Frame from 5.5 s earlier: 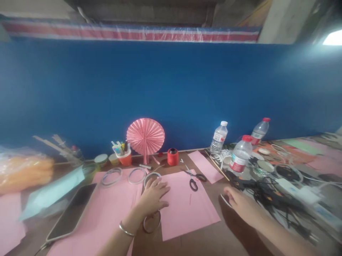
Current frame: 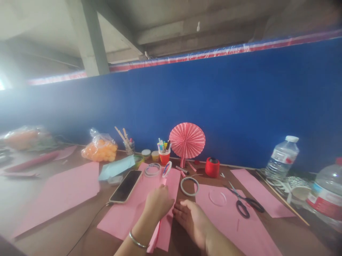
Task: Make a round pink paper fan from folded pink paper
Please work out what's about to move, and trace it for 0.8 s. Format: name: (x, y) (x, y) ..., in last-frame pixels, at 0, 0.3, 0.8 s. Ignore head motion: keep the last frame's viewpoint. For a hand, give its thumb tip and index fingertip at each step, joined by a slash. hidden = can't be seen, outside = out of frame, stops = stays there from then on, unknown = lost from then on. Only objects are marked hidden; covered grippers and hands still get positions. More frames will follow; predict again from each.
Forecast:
right hand: (184, 203)/(179, 202) (182, 195)/(175, 196) (178, 199)/(175, 195)

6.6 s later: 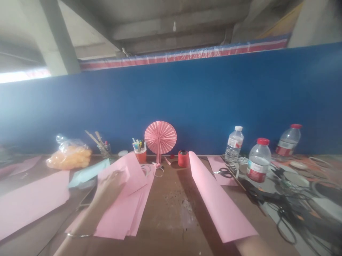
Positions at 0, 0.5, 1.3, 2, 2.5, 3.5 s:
large pink paper sheet: hidden (187, 214) (197, 224) (188, 231) (190, 230) (197, 222)

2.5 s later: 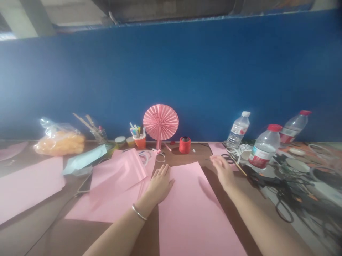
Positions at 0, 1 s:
large pink paper sheet: (192, 212) (199, 205)
left hand: (173, 180)/(170, 167) (173, 186)/(176, 173)
right hand: (212, 159)/(211, 157) (209, 165)/(212, 171)

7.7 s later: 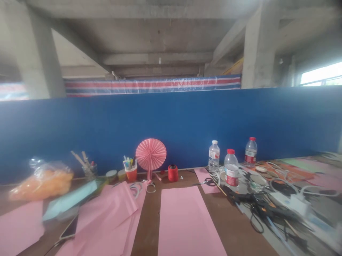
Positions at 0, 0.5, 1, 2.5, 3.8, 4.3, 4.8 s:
large pink paper sheet: (186, 222) (186, 222) (186, 222) (178, 221) (179, 232) (181, 240) (180, 240)

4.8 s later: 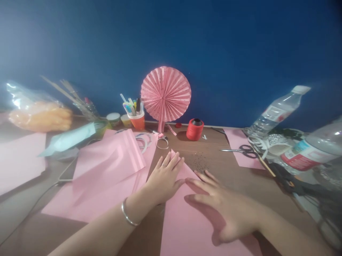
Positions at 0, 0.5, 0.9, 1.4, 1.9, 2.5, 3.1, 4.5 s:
large pink paper sheet: (199, 224) (193, 215) (193, 215) (192, 215) (192, 213) (198, 228) (199, 231) (201, 235)
left hand: (184, 179)/(185, 159) (181, 179)/(184, 160) (178, 176)/(179, 155) (177, 172)/(177, 153) stops

